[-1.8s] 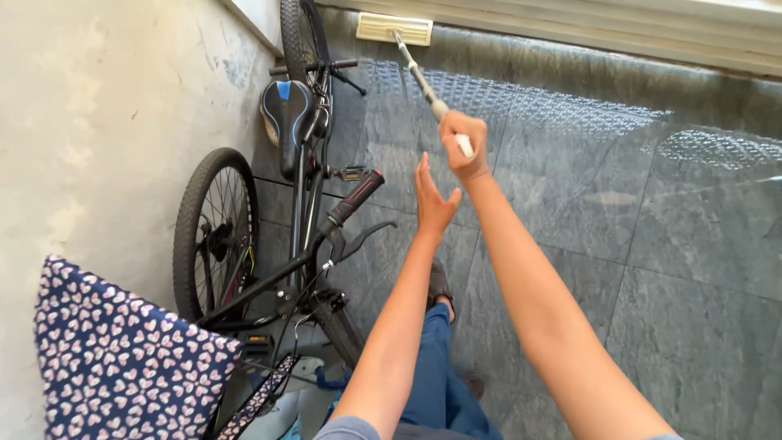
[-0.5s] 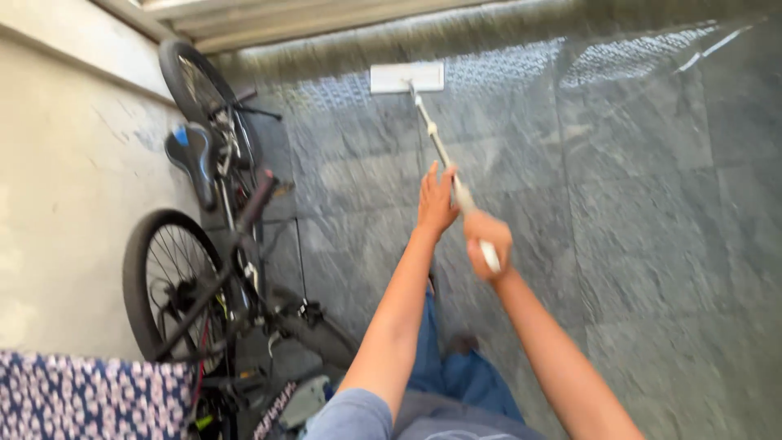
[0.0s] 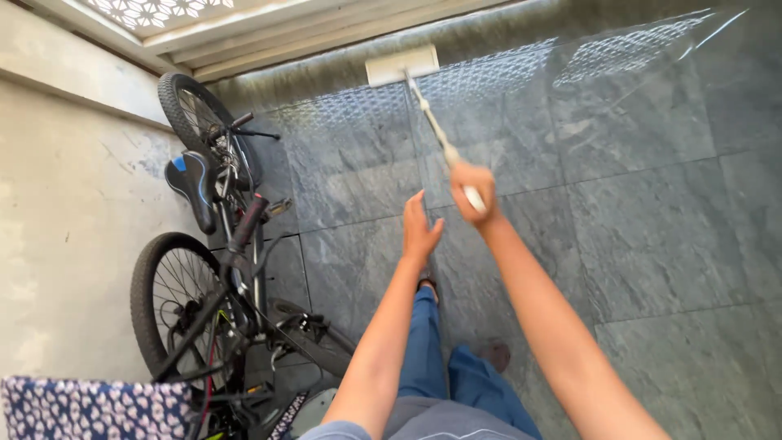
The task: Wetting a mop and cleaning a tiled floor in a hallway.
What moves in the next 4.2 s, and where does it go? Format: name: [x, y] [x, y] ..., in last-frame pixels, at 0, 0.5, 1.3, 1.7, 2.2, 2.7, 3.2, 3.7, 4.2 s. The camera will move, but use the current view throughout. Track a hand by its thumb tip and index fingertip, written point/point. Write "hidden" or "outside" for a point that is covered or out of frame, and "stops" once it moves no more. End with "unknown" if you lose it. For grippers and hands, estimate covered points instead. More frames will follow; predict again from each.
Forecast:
flat mop with white head and metal handle: [431, 119] [583, 351] [567, 9] [650, 125] [769, 347] [719, 142] outside outside outside
left hand: [443, 216]/[422, 186] [632, 408]/[617, 404] [500, 197]/[491, 173] [624, 208]/[621, 164] [760, 393]/[746, 379] [699, 219]/[694, 206] [623, 166]/[616, 138] outside [778, 211]/[767, 201]
right hand: [453, 187]/[461, 190] outside [573, 56]/[572, 65] [680, 230]/[682, 234] outside outside outside/[771, 38] outside outside

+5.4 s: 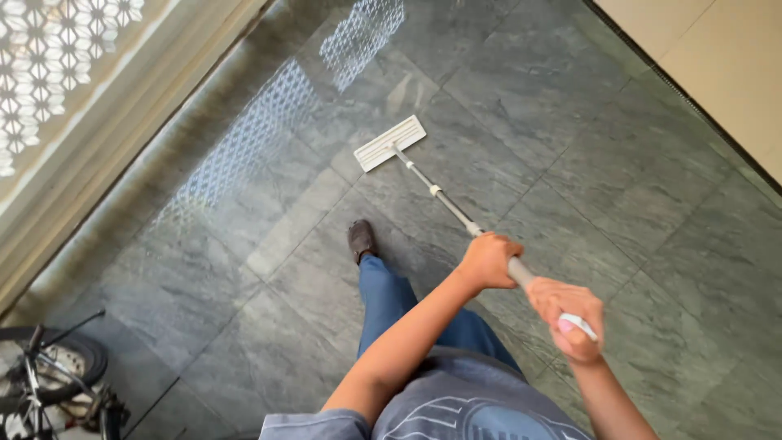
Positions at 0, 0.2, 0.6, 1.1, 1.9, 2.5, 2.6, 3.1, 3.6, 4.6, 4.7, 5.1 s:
flat mop with white head and metal handle: [447, 202] [386, 118] outside [363, 16] outside outside outside [439, 114] outside [458, 205] [467, 163] outside
left hand: [516, 277]/[512, 263] [451, 195]/[439, 188] [335, 73]/[306, 33] [387, 134]/[364, 95] [388, 126]/[374, 92] [344, 124]/[335, 98] [379, 114]/[371, 80] [444, 192]/[456, 157] [343, 121]/[347, 107] [459, 277]/[480, 266] [463, 237]/[480, 211] [406, 157]/[415, 140]
right hand: [559, 326]/[559, 324] [450, 217]/[456, 221] [304, 6]/[315, 17] [410, 95]/[420, 107] [428, 25]/[431, 55] outside/[412, 1] [428, 39]/[433, 63] [459, 233]/[458, 243] outside [455, 357]/[447, 358] [455, 286]/[448, 291] [529, 17]/[524, 38]

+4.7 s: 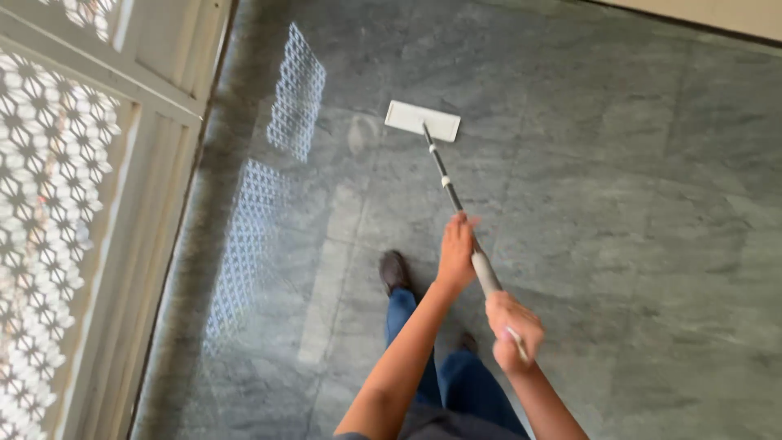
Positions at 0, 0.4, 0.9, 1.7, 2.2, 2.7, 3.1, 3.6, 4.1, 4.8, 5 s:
flat mop with white head and metal handle: [451, 192] outside [432, 149] [499, 282] [505, 29] [538, 205] outside [572, 250] [610, 50] outside outside
left hand: [485, 254]/[487, 223] [394, 205]/[393, 186] [446, 215]/[427, 174] [538, 293]/[525, 306] [474, 155]/[463, 121] [488, 259]/[481, 225] outside [577, 289]/[574, 271] [480, 238]/[473, 217] outside outside
right hand: [504, 324]/[501, 328] [433, 39]/[439, 57] [476, 221]/[480, 229] outside [512, 104]/[510, 115] [584, 295]/[583, 307] outside [615, 407]/[604, 405] [598, 100]/[596, 110] outside outside

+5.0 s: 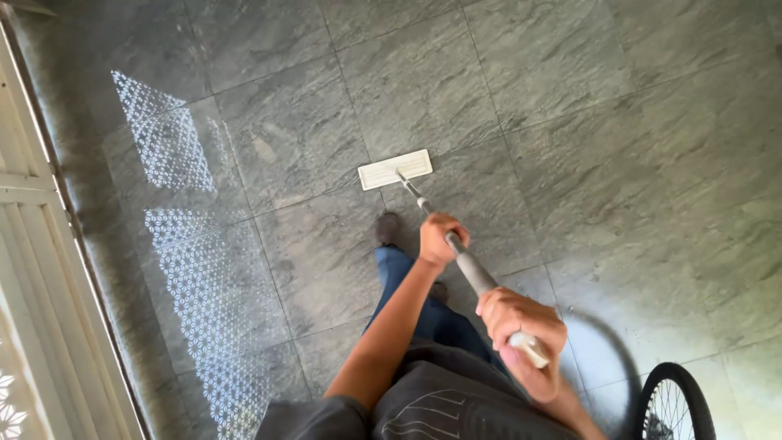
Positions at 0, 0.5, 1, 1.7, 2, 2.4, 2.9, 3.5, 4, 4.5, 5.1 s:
flat mop with white head and metal handle: [428, 209] outside outside [554, 125] [575, 139] outside outside [648, 93] [631, 154] [332, 210] [328, 340]
left hand: [463, 229]/[457, 236] [400, 99]/[379, 72] [354, 138]/[342, 125] [595, 169]/[575, 178] [599, 178]/[588, 187] [501, 73]/[483, 41] [426, 93]/[412, 74] [644, 151]/[668, 124] [657, 184]/[648, 182] [382, 197]/[381, 205] [365, 294]/[366, 302]
right hand: [499, 344]/[501, 344] [412, 89]/[419, 107] outside [718, 210]/[707, 229] [742, 245]/[723, 256] [548, 18]/[552, 39] outside outside outside [453, 233]/[454, 230] [409, 313]/[416, 305]

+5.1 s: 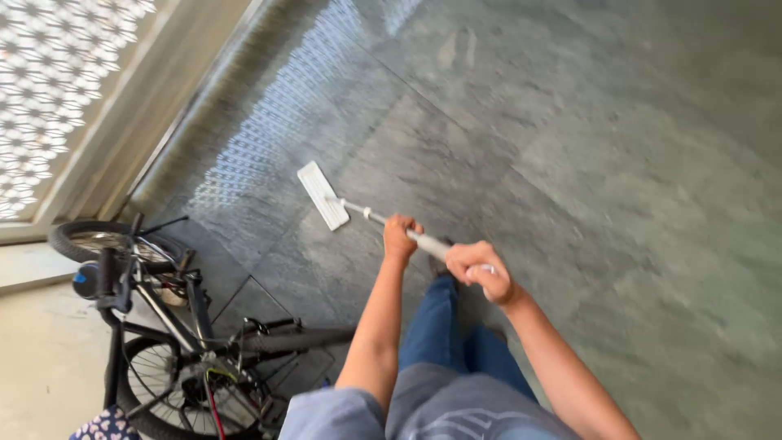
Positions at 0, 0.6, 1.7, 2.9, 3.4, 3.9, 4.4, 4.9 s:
flat mop with white head and metal handle: [376, 218] [675, 406] [331, 266] outside [395, 346] [361, 310] outside outside
left hand: [420, 225]/[413, 229] outside/[644, 429] [379, 277]/[372, 275] outside [433, 363]/[432, 356] [387, 331]/[385, 322] outside outside
right hand: [474, 278]/[478, 279] outside [390, 370]/[398, 368] outside outside outside outside outside

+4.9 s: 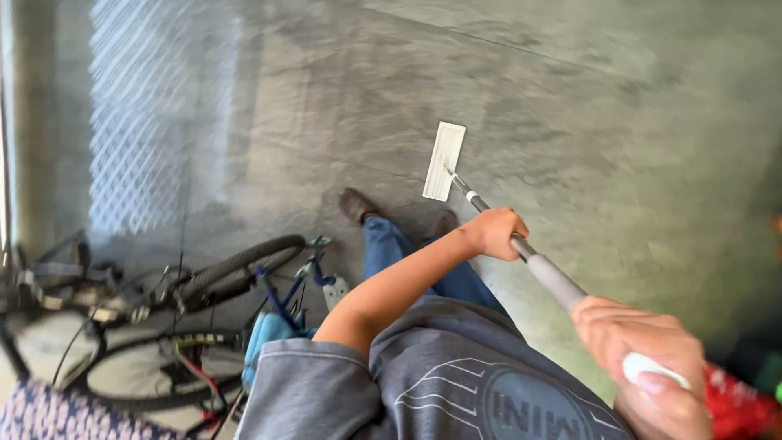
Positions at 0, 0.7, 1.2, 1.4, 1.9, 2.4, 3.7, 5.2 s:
flat mop with white head and metal handle: [479, 204] [168, 177] [236, 222] [326, 226] [287, 246] [224, 280] [363, 264] [459, 355]
left hand: [513, 249]/[508, 242] [261, 168]/[247, 165] [306, 186]/[299, 195] [393, 181]/[388, 191] [356, 194]/[355, 203] [290, 232]/[285, 242] [419, 220]/[412, 224] [486, 293]/[482, 299]
right hand: [641, 387]/[631, 377] [259, 147]/[268, 165] [332, 199]/[334, 207] [459, 206]/[462, 218] [398, 249]/[405, 240] [298, 285]/[309, 273] [504, 316]/[504, 308] [629, 385]/[620, 370]

